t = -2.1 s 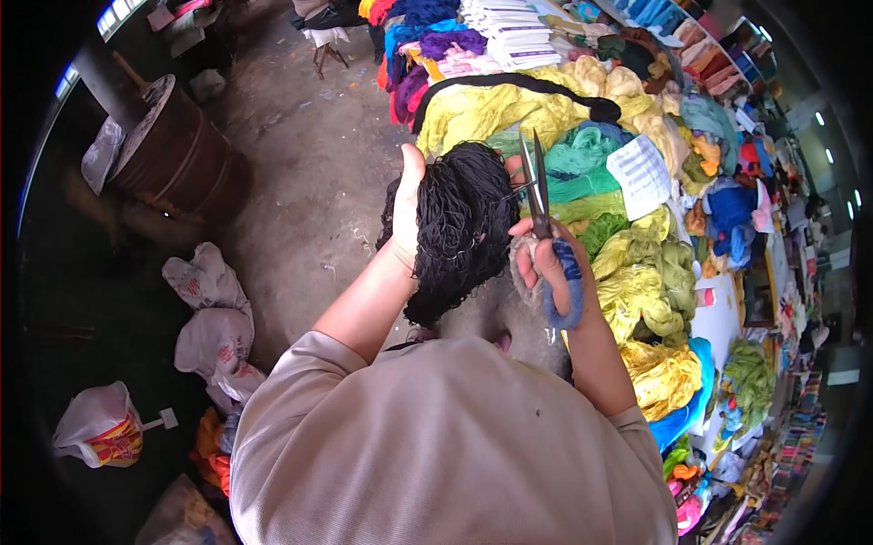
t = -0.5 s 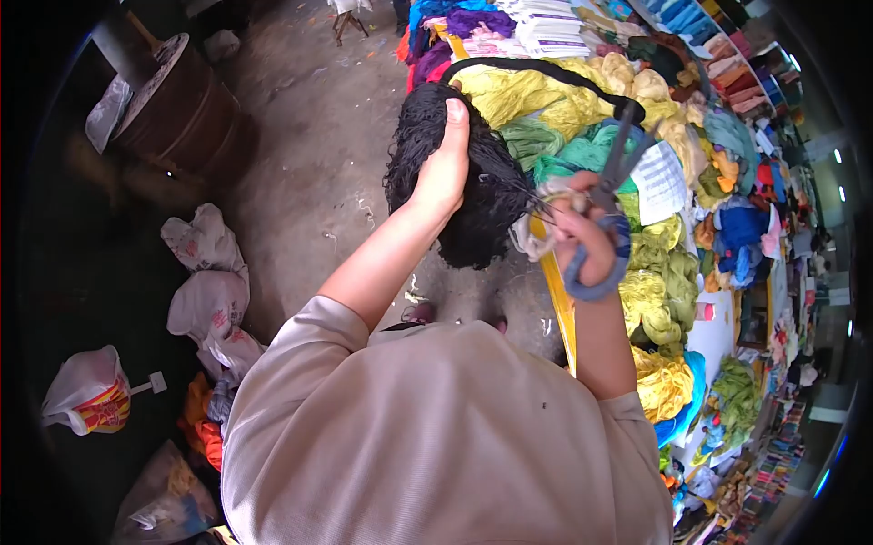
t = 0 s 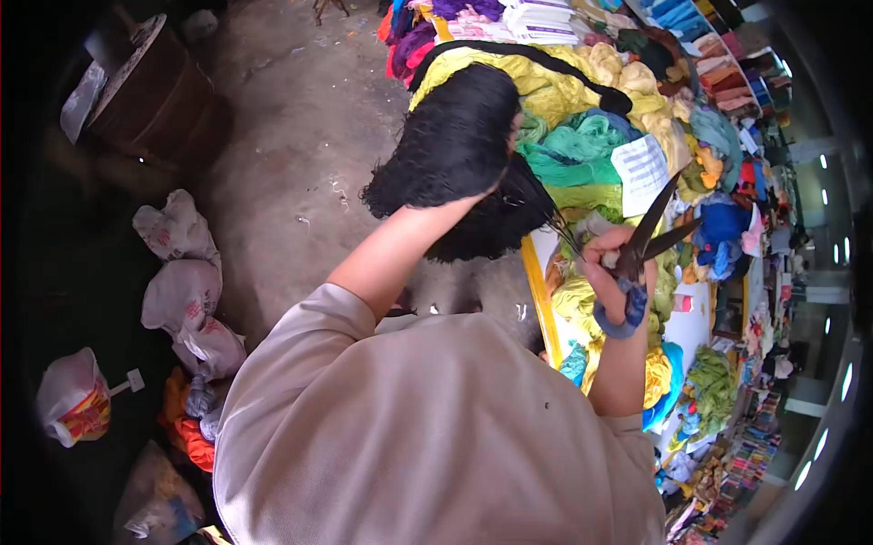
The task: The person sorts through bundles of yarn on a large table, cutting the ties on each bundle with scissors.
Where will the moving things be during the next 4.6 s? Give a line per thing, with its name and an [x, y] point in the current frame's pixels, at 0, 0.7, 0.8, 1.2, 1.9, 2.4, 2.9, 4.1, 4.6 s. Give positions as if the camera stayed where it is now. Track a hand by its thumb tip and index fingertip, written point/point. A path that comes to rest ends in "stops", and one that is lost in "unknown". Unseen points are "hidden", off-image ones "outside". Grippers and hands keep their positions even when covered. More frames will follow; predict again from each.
black yarn skein: [461, 153] [374, 157] [365, 158] [412, 147] [542, 169] [583, 68] [558, 84] [553, 73] [553, 73]
scissors with wrapped handles: [630, 259] [614, 331] [623, 324] hidden hidden hidden hidden hidden hidden
left hand: [514, 118]/[511, 93] [370, 103]/[402, 91] [346, 88]/[392, 70] [420, 39]/[480, 37] [506, 133]/[523, 172] [533, 89]/[527, 88] [542, 103]/[537, 93] [516, 117]/[511, 102] [513, 119]/[508, 99]
right hand: [584, 267]/[598, 246] [605, 311]/[611, 315] [614, 307]/[624, 314] [584, 236]/[587, 218] [569, 222]/[553, 202] [652, 51]/[646, 43] [603, 139]/[601, 133] [617, 260]/[619, 265] [620, 258]/[621, 263]

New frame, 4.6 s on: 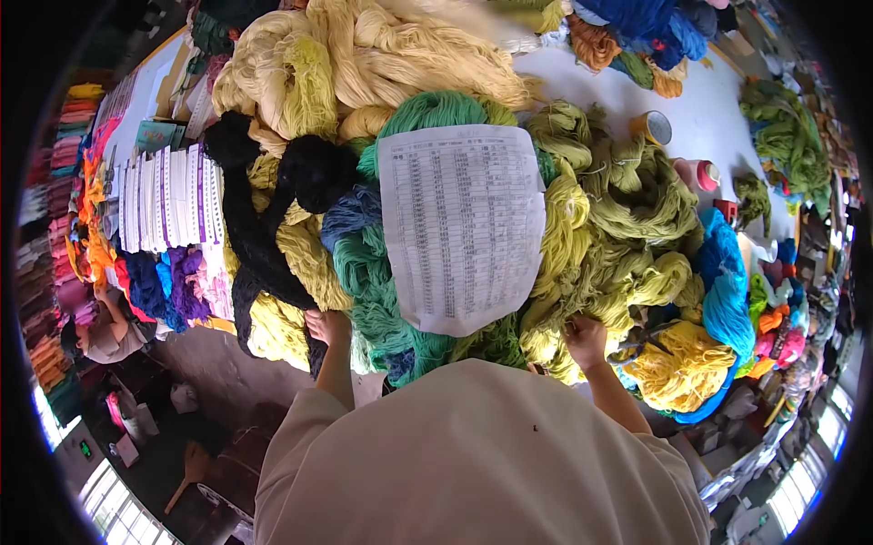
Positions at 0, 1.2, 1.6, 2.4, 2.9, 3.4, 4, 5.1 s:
scissors with wrapped handles: hidden [641, 369] [645, 338] [620, 418] [589, 471] [732, 394] [727, 374] [727, 374]
large yellow-green yarn skein: [611, 307] [611, 307] [611, 307] [611, 307] [611, 307] [593, 316] [591, 264] [631, 226]
left hand: [333, 308]/[306, 308] [348, 315]/[319, 307] [358, 329]/[320, 314] [376, 353]/[342, 340] [369, 372]/[333, 360] [554, 376]/[595, 385] [641, 263]/[641, 236] [609, 274]/[629, 250]
right hand: [567, 324]/[574, 330] [615, 387]/[630, 383] [621, 339]/[639, 343] [635, 423]/[633, 403] [598, 487]/[594, 461] [728, 398]/[748, 397] [675, 424]/[691, 420] [646, 376]/[659, 366]

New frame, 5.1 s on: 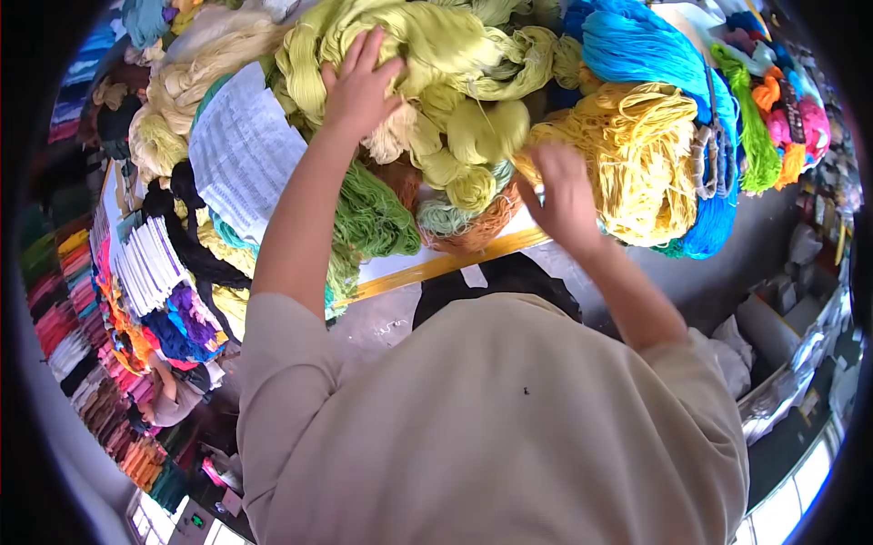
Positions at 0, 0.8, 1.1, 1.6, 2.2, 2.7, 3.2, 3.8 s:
pale mint-green yarn skein: [457, 210] [457, 210] [457, 210] [459, 202] [444, 227] [392, 289] [368, 281] [221, 369]
large yellow-green yarn skein: [416, 44] [481, 44] stops
twisted yellow-green yarn skein: [467, 143] [387, 88] [394, 6] [411, 14] [434, 23] stops
small cream yarn skein: [391, 134] [368, 40] [379, 77] stops
left hand: [397, 98]/[399, 62] [365, 25]/[382, 12] [384, 11]/outside [377, 26]/outside [428, 147]/[446, 157] [406, 278]/[413, 285] [361, 342]/[378, 331] [206, 349]/[202, 338]
right hand: [523, 181]/[525, 155] [414, 97]/[421, 52] outside [483, 193]/[464, 170] [449, 262]/[439, 244] [444, 303]/[436, 292] [400, 221]/[382, 203] [273, 370]/[255, 315]

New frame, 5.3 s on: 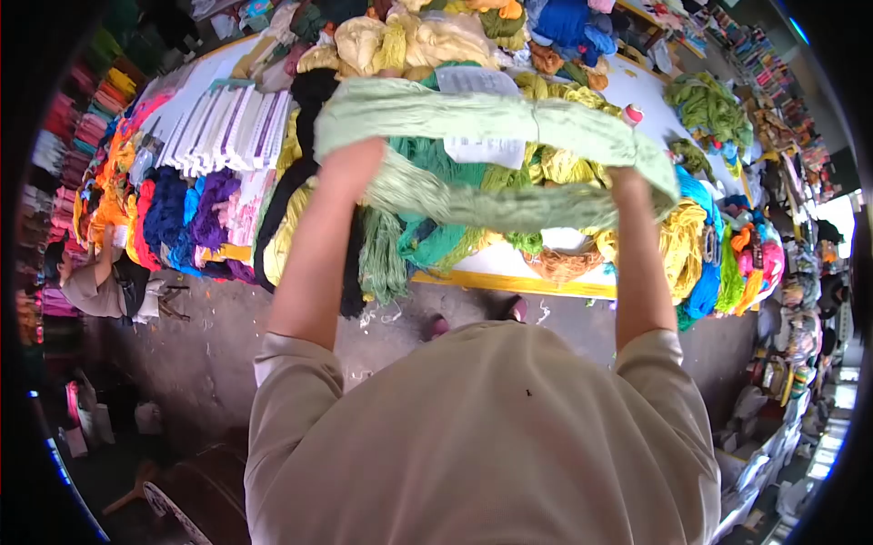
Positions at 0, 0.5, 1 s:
pale mint-green yarn skein: [498, 150] [500, 183] [574, 205]
left hand: [385, 110]/[393, 82] [391, 129]/[394, 93] [469, 126]/[471, 101]
right hand: [617, 140]/[614, 128] [662, 188]/[657, 173] [686, 228]/[690, 205]

